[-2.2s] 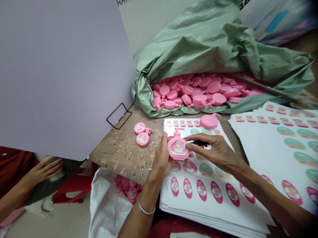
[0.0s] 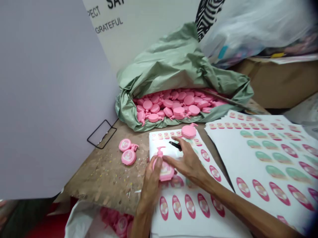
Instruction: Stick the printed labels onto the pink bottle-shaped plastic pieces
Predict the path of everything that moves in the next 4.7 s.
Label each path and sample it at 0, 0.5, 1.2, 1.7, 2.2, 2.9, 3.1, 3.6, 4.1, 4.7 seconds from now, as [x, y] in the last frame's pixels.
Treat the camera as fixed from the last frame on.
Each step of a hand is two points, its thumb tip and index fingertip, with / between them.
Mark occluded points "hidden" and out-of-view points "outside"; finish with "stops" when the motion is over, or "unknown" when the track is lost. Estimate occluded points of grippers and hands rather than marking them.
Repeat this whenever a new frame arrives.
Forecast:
black tweezers: [175, 145] [194, 128] [175, 152] [165, 154] [167, 154] [169, 151] [168, 152] [184, 163] [187, 170] [184, 169]
pink plastic bottle piece: [163, 169] [113, 152] stops
pink plastic bottle piece: [189, 132] [190, 131] [155, 169] [148, 162] [151, 161] [144, 167] [160, 188] [156, 177] [164, 178] [163, 177]
round pink label: hidden [159, 172] [159, 172] [159, 172] [159, 172] [156, 157] [157, 159] [162, 172] [166, 180] [163, 179]
left hand: [160, 155]/[164, 152] [144, 146]/[143, 146] [154, 160]/[155, 156] [152, 155]/[152, 150] [153, 155]/[154, 150] [148, 160]/[147, 153] [163, 179]/[165, 174] [145, 160]/[161, 159] [150, 159]/[167, 158] [151, 158]/[166, 158]
right hand: [167, 154]/[174, 135] [189, 135]/[189, 127] [170, 151]/[173, 153] [165, 154]/[166, 154] [163, 156]/[166, 155] [159, 152]/[166, 154] [157, 154]/[164, 155] [169, 163]/[167, 155] [172, 172]/[170, 167] [170, 172]/[169, 167]

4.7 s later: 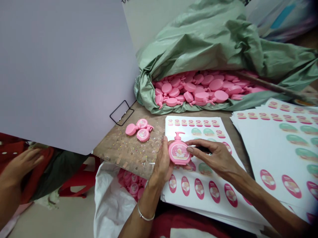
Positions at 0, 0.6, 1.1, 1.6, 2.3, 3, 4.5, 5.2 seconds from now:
black tweezers: [202, 149] [202, 149] [200, 149] [188, 133] [191, 101] [201, 147] [202, 150] [209, 152]
pink plastic bottle piece: [179, 151] [179, 152] [178, 152] [181, 153] [148, 130] [148, 133] stops
pink plastic bottle piece: [188, 97] [188, 97] [188, 97] [188, 97] [185, 96] [195, 130] [179, 137] [178, 137]
round pink label: [180, 153] [179, 152] [178, 153] [181, 154] [163, 142] [148, 132] stops
left hand: [167, 136]/[183, 138] [165, 135]/[182, 139] [164, 136]/[181, 141] [186, 156]/[183, 146] [157, 125]/[159, 128] [193, 138]/[194, 134] [186, 136]/[181, 132] [184, 135]/[180, 131]
right hand: [187, 148]/[185, 146] [186, 148]/[185, 146] [184, 149]/[184, 147] [181, 143]/[188, 123] [189, 105]/[190, 100] [193, 148]/[193, 145] [199, 149]/[198, 151] [199, 150]/[204, 149]

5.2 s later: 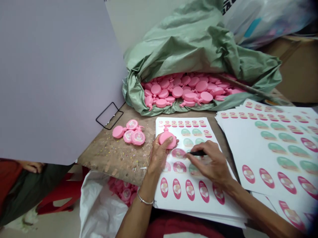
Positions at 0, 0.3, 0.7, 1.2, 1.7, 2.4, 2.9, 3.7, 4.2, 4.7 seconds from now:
black tweezers: [197, 153] [196, 142] [197, 142] [196, 141] [195, 141] [187, 121] [200, 96] [181, 149] [175, 149] [173, 149]
pink plastic bottle piece: [167, 139] [173, 142] [174, 143] [174, 142] [174, 142] [170, 144] [143, 137] [145, 142] stops
pink plastic bottle piece: [190, 97] [190, 97] [190, 97] [190, 97] [190, 97] [190, 97] [192, 94] [159, 143] [164, 136] [162, 135]
round pink label: [179, 153] [174, 142] [175, 143] [175, 142] [175, 142] [171, 144] hidden hidden hidden hidden
left hand: [173, 137]/[170, 133] [162, 131]/[175, 132] [163, 133]/[176, 133] [163, 132]/[176, 133] [162, 131]/[176, 132] [177, 146]/[174, 136] [139, 127]/[133, 122] [164, 137]/[164, 136] [166, 131]/[167, 130] [166, 130]/[166, 129]
right hand: [188, 151]/[193, 150] [184, 140]/[182, 134] [183, 142]/[181, 137] [183, 141]/[181, 136] [182, 141]/[181, 136] [177, 129]/[186, 111] [197, 97]/[198, 99] [177, 145]/[178, 147] [174, 150]/[174, 150] [168, 152]/[172, 151]

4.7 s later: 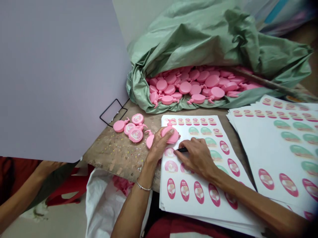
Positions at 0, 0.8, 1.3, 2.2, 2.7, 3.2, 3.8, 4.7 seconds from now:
black tweezers: [182, 150] [200, 139] [201, 140] [204, 140] [209, 139] [211, 139] [209, 140] [209, 139]
pink plastic bottle piece: [170, 135] [177, 141] [178, 142] [179, 141] stops
round pink label: [170, 153] [177, 142] [179, 142] [180, 142] stops
left hand: [174, 130]/[173, 128] [167, 128]/[182, 132] [168, 128]/[183, 131] [168, 128]/[182, 130] [174, 133]/[178, 131] unknown
right hand: [176, 152]/[181, 152] [187, 139]/[184, 137] [188, 140]/[185, 136] [191, 139]/[187, 135] [194, 138]/[191, 132] [196, 139]/[193, 133] [191, 140]/[189, 134] [191, 139]/[189, 134]

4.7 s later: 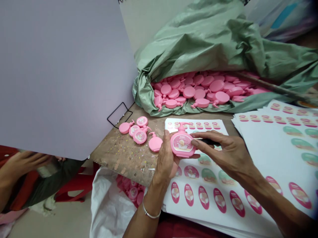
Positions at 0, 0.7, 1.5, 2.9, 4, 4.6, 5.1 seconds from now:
black tweezers: [209, 141] [193, 126] [206, 120] [229, 163] [217, 157] [211, 152] [222, 107]
pink plastic bottle piece: [182, 143] [185, 148] [148, 134] stops
pink plastic bottle piece: [202, 102] [202, 102] [192, 123] [186, 157] [190, 158] [188, 159] [160, 141]
round pink label: [191, 172] [191, 172] [191, 172] [201, 164] [191, 158] [188, 156] [160, 143]
left hand: [168, 130]/[185, 131] [195, 155]/[188, 139] [179, 133]/[177, 128] [175, 140]/[186, 143] [174, 138]/[190, 142] [190, 150]/[190, 145] [164, 135]/[161, 137]
right hand: [192, 141]/[190, 136] [183, 140]/[192, 115] [194, 120]/[192, 120] [209, 161]/[207, 153] [199, 155]/[196, 151] [198, 153]/[201, 141] [215, 110]/[219, 107]

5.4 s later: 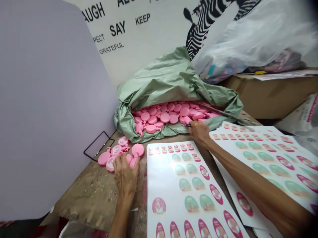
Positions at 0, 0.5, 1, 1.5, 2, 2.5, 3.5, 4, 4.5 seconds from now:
black tweezers: [190, 126] [182, 171] [171, 199] [170, 205] [181, 180] [181, 180] [181, 181] [184, 181] [182, 182]
pink plastic bottle piece: [134, 163] [136, 178] stops
pink plastic bottle piece: [186, 120] [155, 181] [157, 181] [156, 181] [161, 182] [162, 183] stops
round pink label: [159, 206] [159, 206] [159, 206] [156, 208] [162, 183] [163, 184] stops
left hand: [137, 156]/[131, 153] [161, 177]/[165, 175] [158, 173]/[160, 172] [157, 173]/[160, 172] [148, 168]/[162, 168] [149, 169]/[164, 168] [148, 169]/[163, 169] [149, 169]/[165, 170] [149, 170]/[162, 169]
right hand: [187, 126]/[188, 128] [173, 176]/[173, 170] [168, 198]/[170, 199] [164, 205]/[170, 205] [169, 180]/[167, 175] [169, 181]/[167, 176] [169, 181]/[167, 178] stops

